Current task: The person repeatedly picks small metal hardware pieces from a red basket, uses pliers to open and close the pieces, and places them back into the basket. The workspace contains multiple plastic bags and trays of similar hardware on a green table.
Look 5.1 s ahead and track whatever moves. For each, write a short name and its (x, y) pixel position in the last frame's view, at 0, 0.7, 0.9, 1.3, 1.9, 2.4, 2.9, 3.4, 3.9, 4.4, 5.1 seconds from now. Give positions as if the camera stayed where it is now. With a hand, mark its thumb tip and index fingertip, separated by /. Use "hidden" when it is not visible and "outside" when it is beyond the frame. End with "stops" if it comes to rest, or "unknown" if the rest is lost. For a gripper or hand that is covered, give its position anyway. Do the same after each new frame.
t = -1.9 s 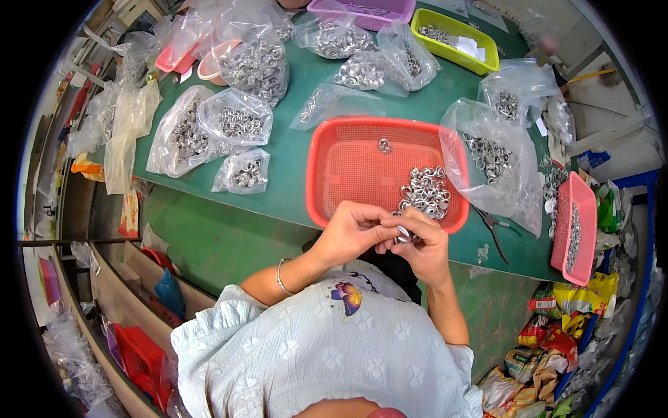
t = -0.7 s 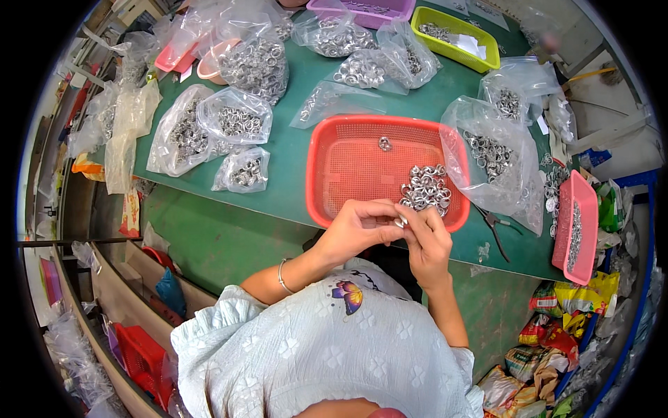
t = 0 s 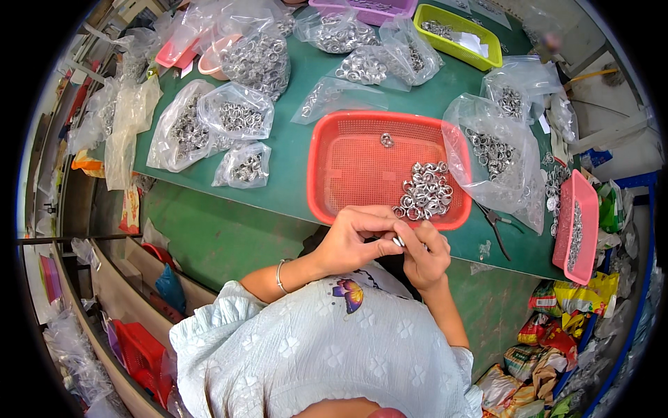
silver metal ring clasp: (399, 240) (396, 196) (391, 193) (348, 167) (307, 154) (359, 79) hidden hidden hidden hidden hidden
silver metal ring: hidden (435, 216) (431, 216) (426, 206) (427, 207) (423, 205) (421, 201) (415, 207) hidden hidden hidden
left hand: (399, 249)/(405, 236) (385, 193)/(411, 191) (378, 189)/(403, 190) (350, 180)/(356, 158) (311, 159)/(314, 140) (358, 103)/(364, 90) (353, 102)/(367, 91) (386, 214)/(395, 181) (379, 186)/(397, 183) (203, 102)/(209, 98) (371, 212)/(375, 194)
right hand: (399, 242)/(397, 221) (426, 207)/(423, 189) (418, 209)/(416, 193) (422, 207)/(421, 186) (423, 210)/(426, 187) (421, 208)/(424, 190) (436, 209)/(422, 181) (438, 196)/(421, 190) (368, 230)/(367, 195) (427, 203)/(424, 190) (417, 197)/(421, 173)

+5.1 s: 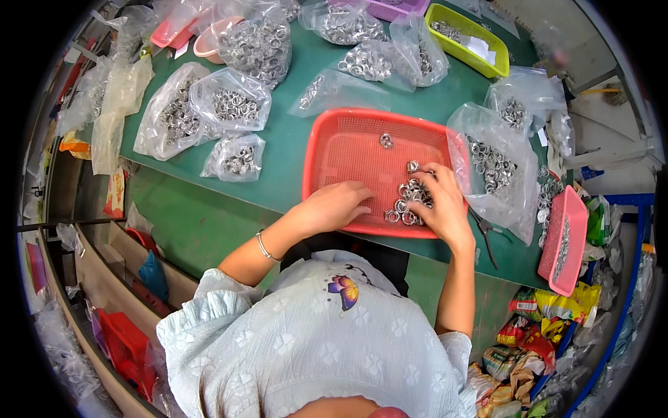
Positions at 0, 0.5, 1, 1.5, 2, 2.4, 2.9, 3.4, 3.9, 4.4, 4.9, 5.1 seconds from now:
black-handled pliers: (485, 231) (485, 231) (485, 231) (485, 231) (485, 231) (485, 231) (483, 233) (486, 248) (434, 237) (428, 246) stops
silver metal ring clasp: hidden hidden (390, 193) (395, 194) (405, 201) (408, 206) (401, 194) (408, 198) (415, 213) (420, 234) stops
left hand: (366, 213)/(371, 195) (370, 210)/(373, 191) (374, 198)/(387, 173) (384, 195)/(395, 181) (396, 211)/(401, 198) (404, 217)/(415, 197) (392, 200)/(399, 184) (399, 206)/(406, 187) (407, 221)/(416, 198) (416, 247)/(426, 232) stops
right hand: (413, 201)/(419, 178) (401, 205)/(401, 195) (395, 193)/(396, 188) (404, 200)/(402, 188) (419, 199)/(417, 189) (419, 203)/(418, 199) (480, 238)/(492, 225) (486, 246)/(496, 233) (430, 250)/(440, 225) (421, 248)/(431, 223) (429, 240)/(435, 228) (428, 239)/(433, 234)

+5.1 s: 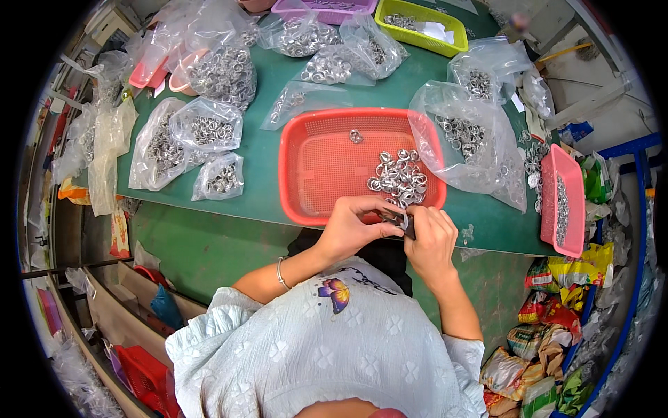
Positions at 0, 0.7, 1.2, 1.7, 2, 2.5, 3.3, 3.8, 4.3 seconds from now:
black-handled pliers: (407, 226) (407, 214) (470, 210) stops
silver metal ring clasp: (398, 218) (389, 200) (380, 183) (399, 206) (399, 214) (405, 215) (387, 200) (376, 206) hidden
left hand: (396, 231)/(402, 212) (388, 212)/(392, 192) (379, 196)/(382, 173) (394, 216)/(399, 193) (397, 223)/(410, 201) (388, 217)/(403, 203) (379, 201)/(385, 198) (374, 209)/(376, 206) (346, 114)/(343, 111)
right hand: (409, 221)/(412, 214) (411, 220)/(418, 210) (461, 215)/(472, 195) (408, 216)/(411, 194) (406, 214)/(402, 201) (413, 217)/(410, 209) (411, 205)/(400, 198) (384, 207)/(381, 200) (393, 198)/(390, 191)

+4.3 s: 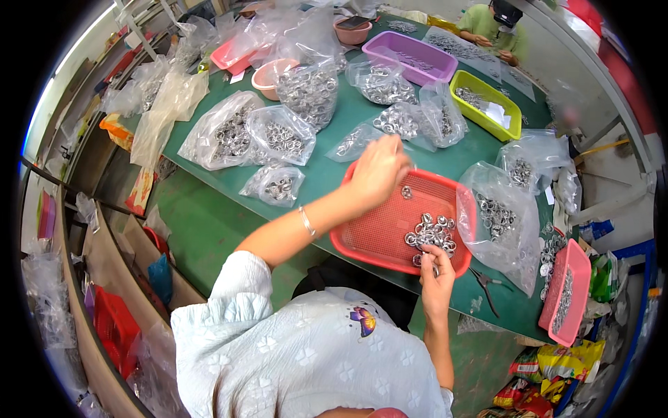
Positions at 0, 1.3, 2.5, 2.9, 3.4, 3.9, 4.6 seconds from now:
silver metal ring clasp: (406, 192) (406, 192) (405, 194) (405, 199) (416, 237) stops
silver metal ring: (434, 269) (430, 255) hidden hidden hidden hidden hidden
left hand: (407, 170)/(405, 167) (418, 263)/(426, 254) (391, 207)/(413, 198) (406, 205)/(410, 196) (409, 235)/(414, 226) (409, 246)/(415, 238) (409, 249)/(411, 238)
right hand: (424, 255)/(423, 248) (460, 257)/(437, 233) (431, 239)/(439, 226) (423, 231)/(427, 215) (422, 244)/(427, 231) (427, 245)/(428, 240) (423, 249)/(425, 251)

